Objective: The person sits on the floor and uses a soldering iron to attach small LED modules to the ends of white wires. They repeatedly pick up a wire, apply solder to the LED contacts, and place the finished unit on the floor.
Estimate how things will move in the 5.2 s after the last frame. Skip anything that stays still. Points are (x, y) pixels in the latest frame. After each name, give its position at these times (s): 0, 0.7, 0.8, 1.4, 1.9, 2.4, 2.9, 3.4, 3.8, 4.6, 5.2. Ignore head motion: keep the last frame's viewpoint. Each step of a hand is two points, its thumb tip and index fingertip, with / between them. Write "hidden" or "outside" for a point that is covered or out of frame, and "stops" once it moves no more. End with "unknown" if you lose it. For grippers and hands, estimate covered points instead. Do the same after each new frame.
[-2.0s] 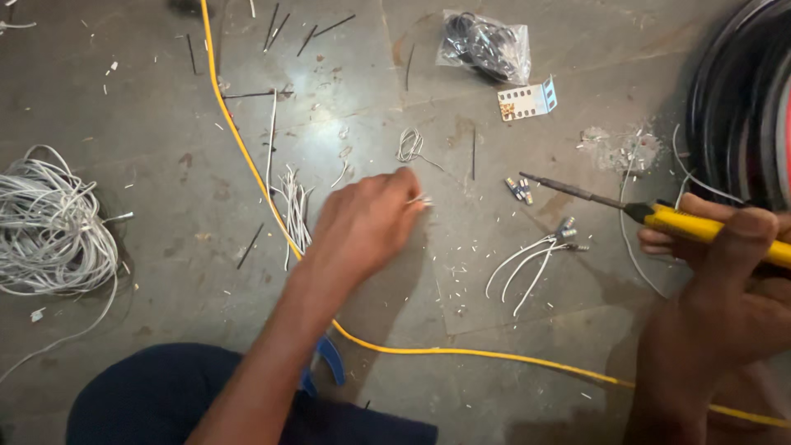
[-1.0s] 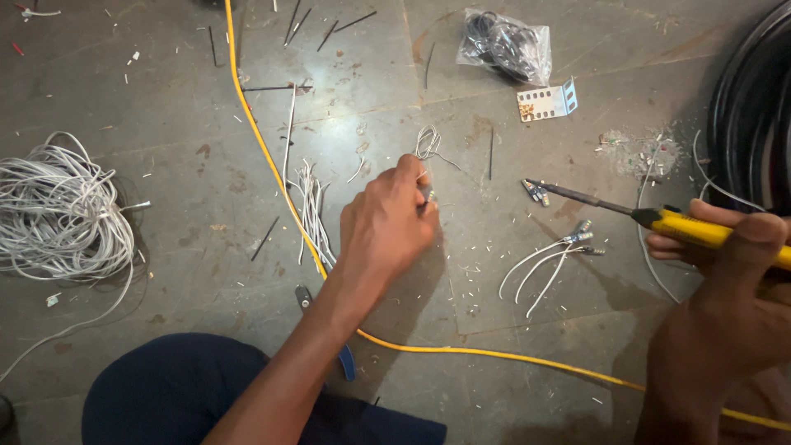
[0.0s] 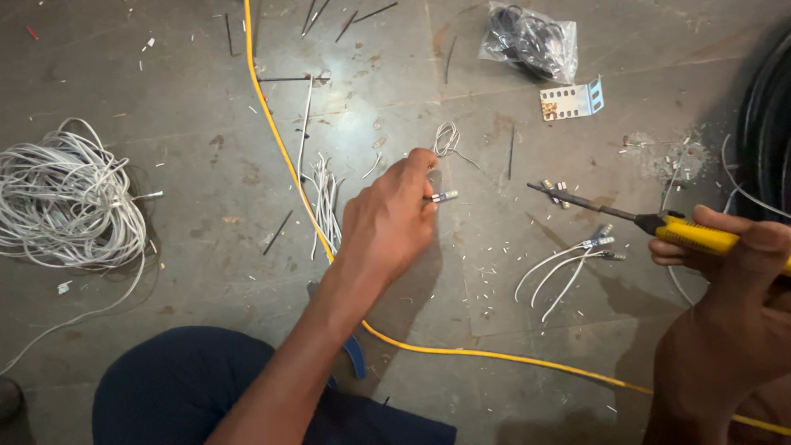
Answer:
yellow soldering iron: (686, 234) (676, 234) (677, 234) (674, 230) (669, 230) (666, 229) (662, 230) (654, 228) stops
short white wire: hidden hidden hidden hidden hidden hidden (396, 165) (412, 179) hidden hidden (432, 182)
left hand: (429, 204)/(429, 163) (435, 204)/(432, 152) (434, 202)/(429, 156) (415, 196)/(405, 147) (439, 202)/(413, 127) (445, 204)/(395, 122) (411, 173)/(396, 168) (419, 195)/(408, 182) (441, 205)/(432, 171) (446, 201)/(442, 179) (427, 185)/(443, 179)
right hand: (762, 251)/(706, 243) (751, 253)/(704, 241) (752, 250)/(699, 240) (749, 251)/(698, 240) (746, 246)/(688, 235) (741, 223)/(688, 217) (691, 239)/(686, 213) (671, 279)/(676, 229) (676, 273)/(676, 221) (714, 213)/(673, 202) (720, 229)/(674, 231)

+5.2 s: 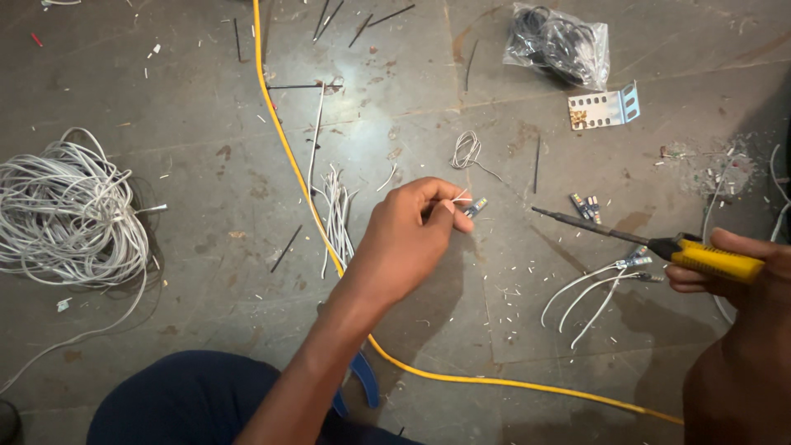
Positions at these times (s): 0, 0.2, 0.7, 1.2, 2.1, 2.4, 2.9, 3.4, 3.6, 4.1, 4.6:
yellow soldering iron: (697, 256) (700, 256) (697, 250) (692, 249) (668, 229) (662, 225) (658, 224) (669, 226) (669, 228) stops
short white wire: (456, 199) (458, 202) (452, 209) (456, 211) (458, 215) (458, 215) (459, 218) (460, 220) (457, 221) (457, 216) (457, 207)
left hand: (451, 203)/(467, 195) (448, 206)/(453, 203) (448, 211)/(443, 208) (449, 210)/(451, 216) (456, 216)/(446, 213) (454, 219)/(444, 215) (454, 224)/(446, 220) (452, 225)/(448, 217) (453, 223)/(450, 214) (449, 219)/(455, 211) (453, 209)/(450, 201)
right hand: (783, 261)/(722, 256) outside/(732, 246) (769, 241)/(726, 227) (747, 266)/(719, 242) (724, 224)/(716, 225) (714, 222)/(709, 222) (709, 220)/(695, 218) (733, 225)/(713, 224) (739, 229)/(699, 234) (752, 243)/(718, 233) (751, 254)/(717, 243)

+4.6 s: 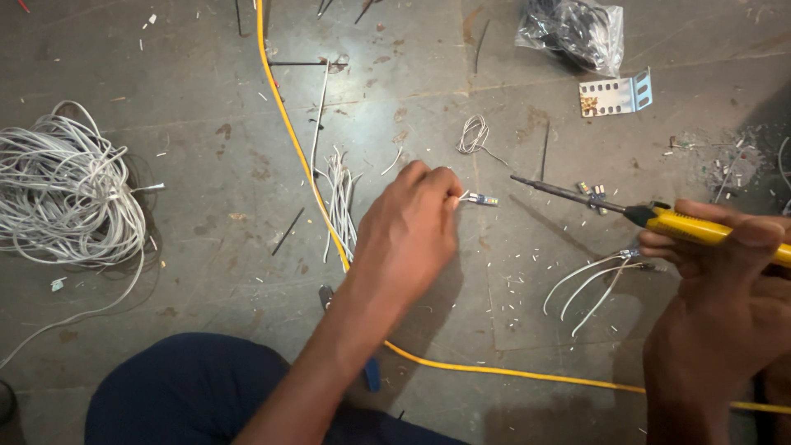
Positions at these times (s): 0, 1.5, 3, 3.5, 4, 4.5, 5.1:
yellow soldering iron: (677, 225) (729, 240) (735, 239) (723, 234) (707, 231) (637, 246) (590, 241)
short white wire: (460, 198) (588, 239) (464, 214) stops
left hand: (455, 200)/(452, 192) (557, 253)/(581, 222) (458, 214)/(452, 208) (455, 211)/(458, 206) (452, 211)/(458, 206) (447, 214)/(454, 211) (444, 215)/(457, 207)
right hand: (758, 248)/(722, 237) (630, 254)/(642, 249) outside/(775, 268) outside/(762, 261) outside/(749, 262) (711, 262)/(649, 249) (637, 230)/(602, 236)

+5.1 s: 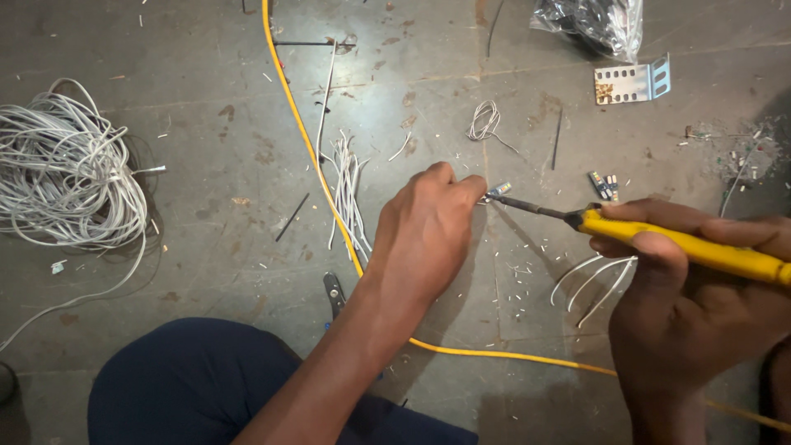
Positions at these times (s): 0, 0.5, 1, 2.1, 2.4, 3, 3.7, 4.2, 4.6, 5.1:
yellow soldering iron: (615, 230) (601, 239) (595, 236) (598, 237) (599, 238) (599, 237) (609, 237) (643, 243) (704, 234) (728, 234)
left hand: (459, 201)/(472, 193) (459, 201)/(470, 197) (458, 205)/(472, 194) (462, 198)/(471, 195) (463, 200)/(474, 193) (462, 200)/(473, 196) (464, 200)/(476, 190) (472, 197)/(476, 190) (477, 199)/(470, 193) (485, 197)/(478, 190)
right hand: (669, 218)/(627, 225) (607, 225)/(662, 241) (595, 222)/(605, 232) (604, 221)/(669, 249) (605, 224)/(673, 250) (617, 227)/(679, 252) (632, 234)/(660, 247) (705, 247)/(674, 247) outside/(743, 259) outside/(757, 193)

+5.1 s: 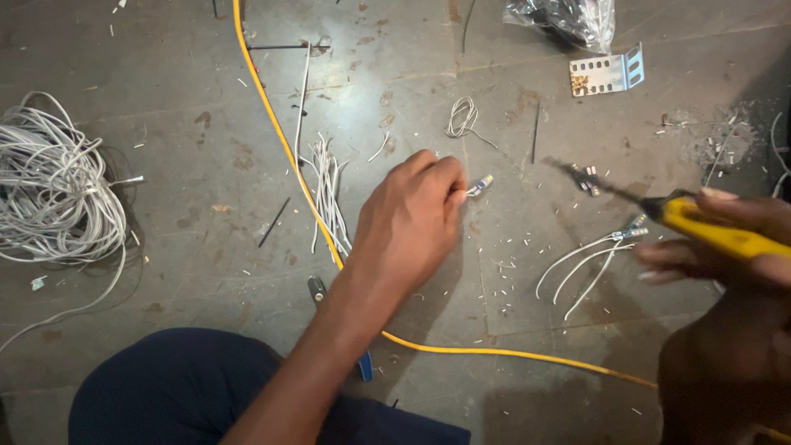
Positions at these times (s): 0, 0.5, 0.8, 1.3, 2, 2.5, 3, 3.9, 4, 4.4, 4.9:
yellow soldering iron: (695, 221) (729, 204) (699, 191) (689, 189) (606, 180) (640, 181) (713, 217) (658, 193) (659, 192) (656, 189) (720, 211)
small blue LED module: (481, 185) (562, 224) (557, 230) (548, 228) (509, 219) (502, 218) stops
short white wire: (467, 194) (500, 214) (496, 216) (494, 217) (473, 218) (467, 217) (468, 215) (479, 212) stops
left hand: (461, 195)/(454, 189) (522, 229)/(519, 213) (528, 230)/(522, 214) (515, 224)/(508, 218) (487, 217)/(476, 215) (475, 210)/(472, 211) stops
right hand: outside/(721, 179) (573, 270)/(604, 220) (558, 253)/(580, 219) (544, 247)/(570, 223) (510, 239)/(520, 216) (585, 226)/(586, 184) outside/(757, 221) outside/(692, 197) outside/(692, 198) (786, 194)/(694, 197) outside/(766, 234)

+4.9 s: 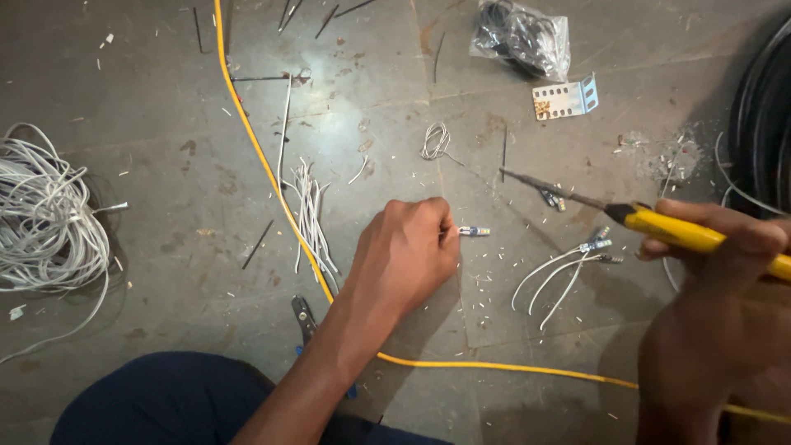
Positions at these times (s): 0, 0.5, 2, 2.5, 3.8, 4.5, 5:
yellow soldering iron: (660, 225) (593, 289) (555, 287) (553, 298) (548, 291) (535, 281) (548, 292)
right hand: (752, 258)/(700, 244) (678, 287)/(643, 283) (582, 284)/(591, 309) (582, 288)/(588, 336) (571, 267)/(588, 311) (516, 249)/(563, 300) (556, 264)/(580, 320)

